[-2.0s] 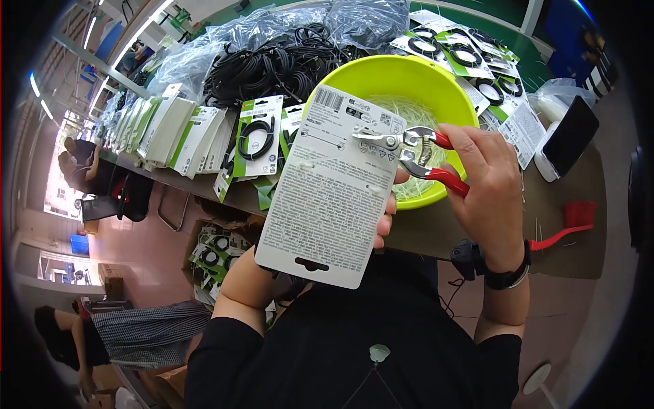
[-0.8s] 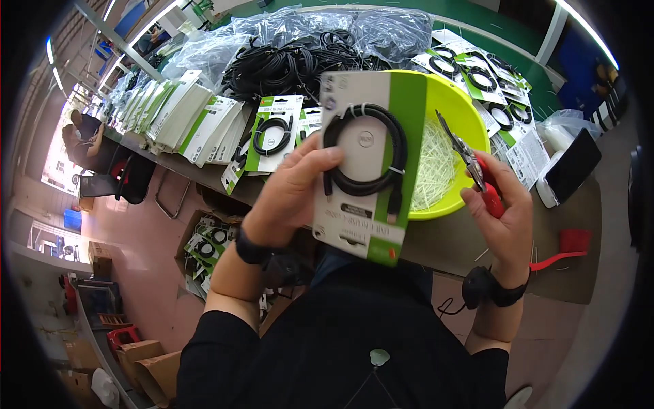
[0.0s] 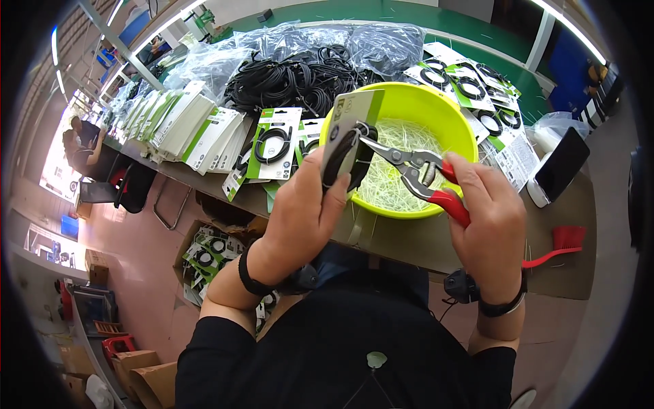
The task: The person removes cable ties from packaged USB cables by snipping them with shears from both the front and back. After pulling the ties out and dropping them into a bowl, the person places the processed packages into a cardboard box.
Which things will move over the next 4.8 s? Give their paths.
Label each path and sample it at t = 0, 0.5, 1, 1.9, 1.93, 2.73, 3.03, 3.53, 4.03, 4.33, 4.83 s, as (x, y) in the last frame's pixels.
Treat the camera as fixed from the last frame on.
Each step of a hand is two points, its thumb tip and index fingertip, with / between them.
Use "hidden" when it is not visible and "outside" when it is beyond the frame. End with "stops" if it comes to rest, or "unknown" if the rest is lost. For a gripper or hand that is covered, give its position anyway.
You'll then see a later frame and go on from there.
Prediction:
red-handled shears: (424, 175) (439, 183) (366, 124) (373, 106) (406, 92) (525, 89) (518, 91) (516, 101) (574, 93) (519, 134) (509, 174)
green-and-white USB cable package: (349, 143) (411, 188) (309, 198) (278, 185) (267, 175) (288, 129) stops
green-and-white USB cable package: hidden hidden hidden hidden hidden (468, 90) (467, 96) (471, 100) (515, 81) (431, 134) (397, 160)
green-and-white USB cable package: hidden hidden hidden hidden hidden hidden hidden hidden hidden (486, 91) (427, 146)
left hand: (345, 181)/(336, 147) (383, 222)/(379, 199) (305, 201)/(311, 172) (260, 178)/(266, 160) (253, 162)/(260, 146) (448, 53)/(446, 31) (476, 104)/(470, 69) (477, 113)/(491, 91) (517, 87)/(549, 64) (421, 154)/(463, 129) (361, 120)/(371, 99)
right hand: (451, 197)/(455, 158) (409, 196)/(416, 167) (362, 167)/(366, 131) (380, 126)/(385, 98) (390, 117)/(396, 91) (512, 87)/(515, 96) (503, 91)/(509, 100) (496, 96)/(496, 97) (546, 77)/(547, 71) (485, 139)/(488, 122) (485, 194)/(491, 169)

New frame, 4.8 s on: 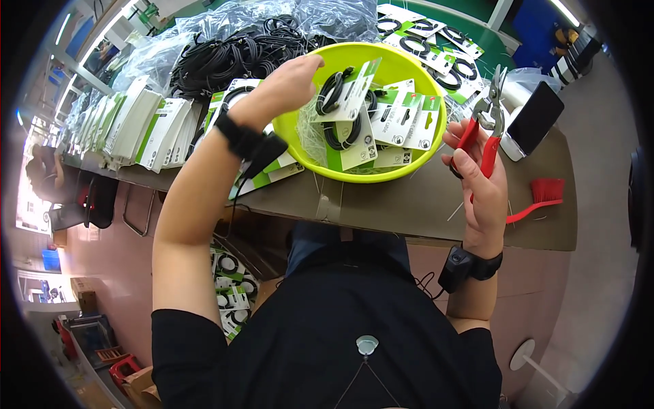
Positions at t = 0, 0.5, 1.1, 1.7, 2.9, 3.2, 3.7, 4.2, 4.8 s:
red-handled shears: (484, 128) (479, 128) (430, 149) (394, 154) (374, 166) (382, 129) (375, 132) (396, 158) (396, 163)
green-and-white USB cable package: (345, 92) (355, 83) (288, 86) (291, 129) (303, 121) (317, 132) (318, 129) (301, 107) (301, 103)
left hand: (316, 86)/(325, 63) (322, 72)/(333, 51) (279, 101)/(340, 101) (270, 128)/(341, 129) (300, 127)/(339, 121) (292, 132)/(358, 139) (302, 131)/(359, 135) (278, 114)/(288, 95) (287, 120)/(285, 95)
right hand: (461, 150)/(464, 124) (456, 155)/(459, 125) (422, 172)/(437, 124) (421, 176)/(420, 130) (404, 180)/(392, 140) (417, 143)/(407, 99) (407, 155)/(395, 114) (425, 171)/(418, 128) (410, 170)/(404, 133)

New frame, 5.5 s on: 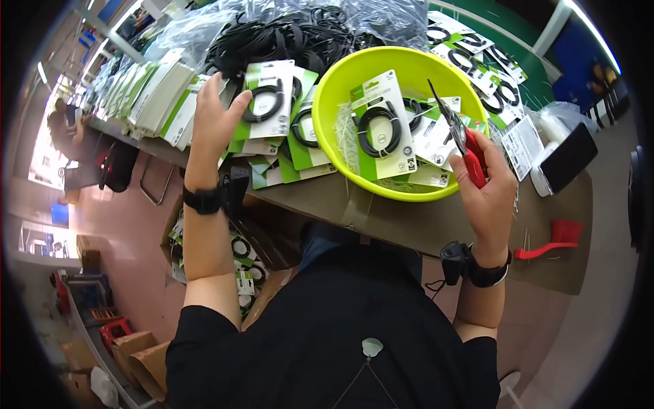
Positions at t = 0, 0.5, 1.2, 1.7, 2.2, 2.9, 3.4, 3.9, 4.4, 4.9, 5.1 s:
red-handled shears: (462, 140) (469, 149) (449, 178) (434, 178) (462, 158) (443, 155) (411, 164) (489, 151) (458, 143) (472, 148) (501, 160)
green-and-white USB cable package: (382, 127) (381, 137) (328, 122) (332, 151) (334, 161) (345, 166) (354, 172) (360, 128) (374, 108) (386, 94) (391, 102)
left hand: (245, 82)/(234, 67) (380, 119)/(403, 105) (327, 96)/(381, 103) (327, 118)/(377, 134) (338, 128)/(393, 152) (334, 127)/(402, 158) (348, 143)/(400, 170) (323, 114)/(341, 92) (346, 143)/(334, 92) (350, 145)/(345, 91) (352, 149)/(356, 103)
right hand: (457, 157)/(472, 131) (458, 163)/(474, 137) (460, 194)/(475, 154) (453, 202)/(464, 159) (468, 186)/(478, 141) (458, 177)/(460, 134) (441, 177)/(437, 137) (485, 175)/(496, 133) (483, 171)/(495, 120) (495, 178)/(508, 129) (487, 178)/(502, 132)

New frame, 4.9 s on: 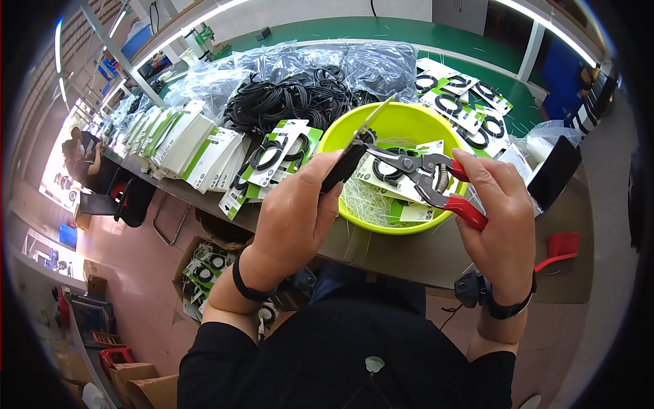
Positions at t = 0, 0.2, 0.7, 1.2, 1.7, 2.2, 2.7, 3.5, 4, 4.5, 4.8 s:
red-handled shears: (435, 180) (460, 185) (520, 133) (460, 160) (494, 171) (443, 201) (418, 204) (402, 212) (407, 190) (404, 189) (442, 192)
green-and-white USB cable package: (355, 149) (360, 154) (353, 146) (292, 161) stops
green-and-white USB cable package: (407, 169) (407, 169) (407, 169) (407, 169) (407, 162) (341, 142) (348, 170) (346, 170) (357, 179) (358, 175) (353, 162)
left hand: (336, 188)/(329, 149) (339, 192)/(338, 157) (335, 174)/(335, 143) (360, 148)/(366, 115) (380, 145)/(391, 127) (322, 145)/(372, 157) (314, 166)/(377, 179) (336, 171)/(380, 169) (341, 179)/(389, 193) (348, 180)/(393, 190) (331, 167)/(347, 153)
right hand: (461, 202)/(461, 158) (452, 202)/(456, 162) (463, 145)/(477, 122) (442, 182)/(446, 160) (461, 190)/(466, 163) (451, 217)/(458, 179) (438, 223)/(440, 185) (432, 217)/(424, 185) (434, 203)/(429, 166) (425, 207)/(422, 172) (450, 214)/(450, 172)

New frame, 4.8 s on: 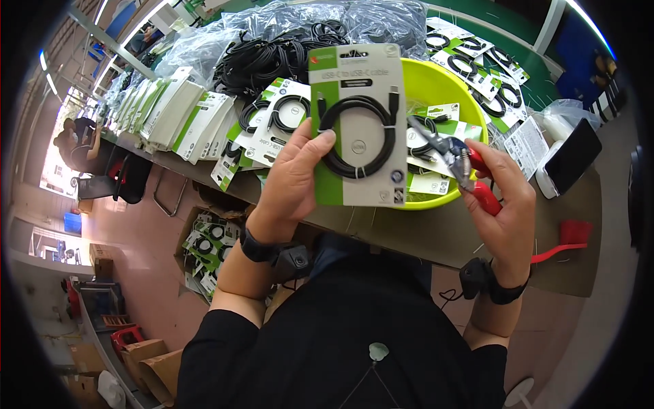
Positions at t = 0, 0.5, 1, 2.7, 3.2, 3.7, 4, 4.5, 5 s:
red-handled shears: (462, 166) (428, 185) (415, 160) (468, 172) (435, 180) (466, 174) (421, 190) (440, 170) (415, 167)
green-and-white USB cable package: (358, 126) (336, 112) (342, 116) (275, 117) stops
green-and-white USB cable package: (437, 143) (437, 143) (437, 143) (337, 87) (340, 144) (339, 140) (345, 139) (357, 143) (367, 155)
left hand: (331, 131)/(350, 114) (325, 125)/(330, 99) (339, 131)/(341, 105) (333, 95)/(379, 104) (314, 137)/(386, 149) (323, 135)/(389, 146) (334, 135)/(388, 137) (342, 143)/(399, 152) (350, 150)/(403, 167)
right hand: (470, 191)/(473, 143) (452, 203)/(452, 162) (426, 181)/(431, 145) (473, 188)/(487, 149) (455, 203)/(462, 162) (460, 196)/(465, 157) (448, 203)/(447, 163) (452, 193)/(456, 151) (443, 187)/(439, 147)

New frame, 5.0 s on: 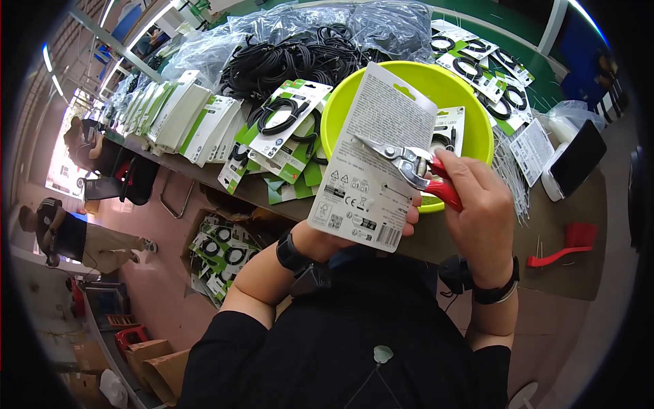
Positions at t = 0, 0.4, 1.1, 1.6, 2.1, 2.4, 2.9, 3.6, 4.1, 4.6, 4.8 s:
red-handled shears: (420, 170) (474, 178) (441, 186) (429, 182) (425, 160) (466, 139) (500, 146) (503, 162) (442, 182) (443, 184) (450, 173)
green-and-white USB cable package: (372, 157) (355, 119) (342, 126) (326, 120) (354, 130) (260, 97) (292, 112) stops
green-and-white USB cable package: (446, 138) (446, 138) (446, 138) (446, 138) (446, 138) (446, 138) (436, 151) (391, 89) (344, 140) (354, 147) (365, 151)
left hand: (356, 153)/(408, 170) (338, 129)/(356, 116) (335, 125)/(343, 108) (333, 127)/(334, 109) (369, 138)/(366, 118) (249, 92)/(249, 87) (422, 157)/(400, 152) (378, 91)/(394, 107) (325, 132)/(387, 145) (332, 140)/(393, 153) (347, 140)/(405, 155)
right hand: (447, 190)/(443, 150) (471, 196)/(475, 157) (446, 211)/(444, 173) (458, 196)/(457, 159) (420, 175)/(426, 153) (454, 156)/(457, 135) (478, 167)/(481, 142) (484, 184)/(491, 154) (465, 201)/(469, 164) (465, 203)/(466, 170) (471, 189)/(472, 154)

